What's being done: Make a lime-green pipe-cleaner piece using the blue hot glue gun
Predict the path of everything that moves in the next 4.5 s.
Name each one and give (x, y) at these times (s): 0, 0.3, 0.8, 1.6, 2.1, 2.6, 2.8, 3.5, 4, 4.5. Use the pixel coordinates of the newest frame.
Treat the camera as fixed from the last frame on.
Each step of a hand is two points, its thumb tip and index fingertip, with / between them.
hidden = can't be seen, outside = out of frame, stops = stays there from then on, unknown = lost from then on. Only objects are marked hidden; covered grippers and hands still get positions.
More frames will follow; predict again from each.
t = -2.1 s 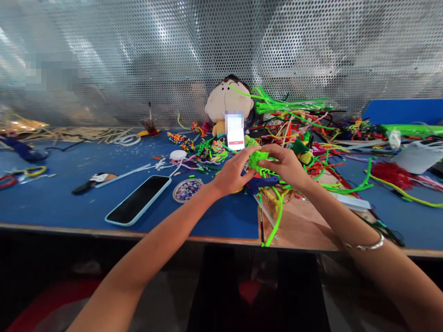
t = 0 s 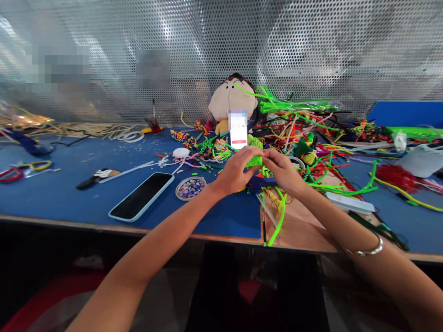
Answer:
lime-green pipe-cleaner piece: (255, 161) (254, 162) (250, 158) (257, 168) (258, 170) (260, 163) (264, 160) (263, 167) (257, 155) (259, 159)
left hand: (259, 165)/(264, 157) (259, 165)/(262, 160) (258, 161)/(257, 154) (261, 160)/(257, 161) (264, 160)/(254, 167) (264, 162)/(262, 153) (268, 172)/(269, 149) (265, 176)/(270, 155) (266, 167)/(262, 146) (261, 160)/(258, 157)
right hand: (261, 159)/(261, 162) (264, 156)/(263, 160) (270, 156)/(269, 157) (259, 162)/(259, 167) (259, 166)/(259, 169) (263, 156)/(263, 158) (269, 153)/(266, 153) (265, 158)/(263, 161) (264, 159)/(264, 147) (266, 165)/(256, 149)

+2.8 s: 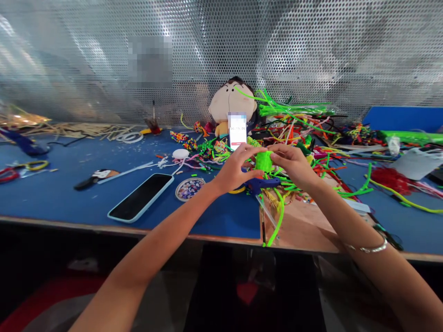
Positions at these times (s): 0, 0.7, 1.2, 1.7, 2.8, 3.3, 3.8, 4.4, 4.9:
lime-green pipe-cleaner piece: (264, 161) (263, 168) (257, 157) (259, 161) (254, 157) (254, 158) (235, 144) (222, 137) (234, 146)
blue hot glue gun: (260, 184) (260, 184) (260, 184) (260, 184) (260, 184) (260, 184) (254, 181) (267, 154) (265, 162)
left hand: (267, 174)/(268, 151) (265, 178)/(269, 157) (266, 169)/(261, 149) (261, 161)/(258, 158) (260, 167)/(262, 143) (261, 167)/(262, 148) (240, 142)/(243, 135) (228, 134)/(224, 131) (243, 153)/(235, 141)
right hand: (268, 155)/(265, 155) (264, 160)/(262, 163) (264, 161)/(264, 149) (266, 167)/(255, 151) (259, 167)/(256, 152) (260, 165)/(256, 154) (272, 187)/(255, 178) (267, 164)/(268, 160) (264, 169)/(264, 165)

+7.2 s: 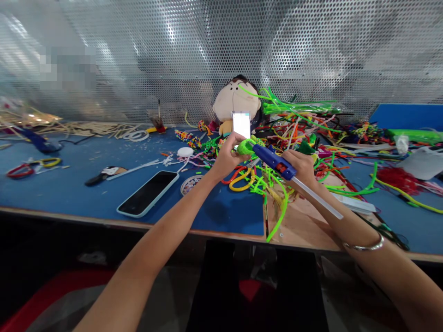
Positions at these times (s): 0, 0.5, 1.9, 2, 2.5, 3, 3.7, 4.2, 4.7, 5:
left hand: (254, 156)/(245, 145) (252, 155)/(243, 143) (252, 154)/(240, 143) (251, 154)/(239, 143) (252, 154)/(239, 143) (251, 154)/(239, 143) (249, 152)/(238, 143) (252, 153)/(240, 145) (247, 151)/(240, 145) (244, 150)/(240, 144)
right hand: (281, 162)/(287, 169) (279, 162)/(287, 168) (279, 162)/(285, 169) (279, 162)/(283, 168) (276, 165)/(277, 165) (279, 162)/(283, 168) (279, 162)/(285, 169) (278, 163)/(284, 170) stops

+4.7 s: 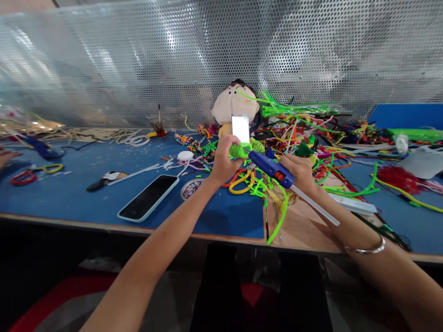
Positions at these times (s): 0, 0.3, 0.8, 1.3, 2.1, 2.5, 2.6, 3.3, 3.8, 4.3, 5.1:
lime-green pipe-cleaner piece: (240, 150) (240, 150) (239, 148) (237, 145) (239, 148) (239, 148) (239, 148) (228, 136) (243, 143) (260, 158) (260, 160)
blue hot glue gun: (271, 169) (271, 171) (271, 171) (274, 168) (273, 163) (272, 163) (272, 163) (270, 158) (264, 173) (266, 179) (266, 179)
left hand: (246, 153)/(238, 148) (243, 153)/(239, 148) (241, 152)/(238, 145) (246, 150)/(234, 140) (248, 154)/(238, 143) (247, 151)/(238, 144) (246, 151)/(238, 145) (238, 141)/(223, 129) (250, 150)/(241, 138) (266, 170)/(257, 155) (267, 171)/(255, 156)
right hand: (276, 165)/(283, 174) (276, 165)/(282, 174) (275, 167)/(281, 175) (275, 167)/(273, 165) (277, 164)/(281, 169) (277, 164)/(282, 170) (277, 164)/(282, 170) (273, 169)/(272, 162) (273, 183)/(269, 170) (262, 165)/(261, 152) (263, 167)/(260, 155)

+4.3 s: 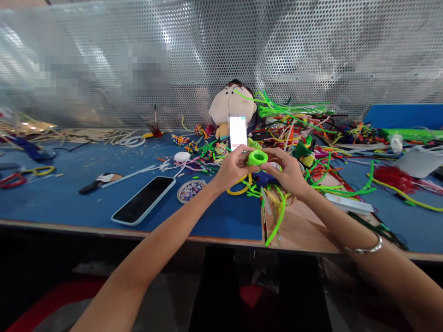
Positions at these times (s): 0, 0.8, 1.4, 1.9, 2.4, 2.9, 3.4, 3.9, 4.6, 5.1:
left hand: (264, 170)/(254, 155) (265, 171)/(252, 156) (263, 169)/(254, 155) (263, 168)/(255, 158) (261, 169)/(257, 160) (260, 171)/(256, 163) stops
right hand: (260, 166)/(259, 152) (261, 168)/(258, 155) (260, 167)/(257, 152) (260, 167)/(260, 157) (259, 169)/(261, 161) (260, 170)/(260, 164) (259, 171)/(259, 167) stops

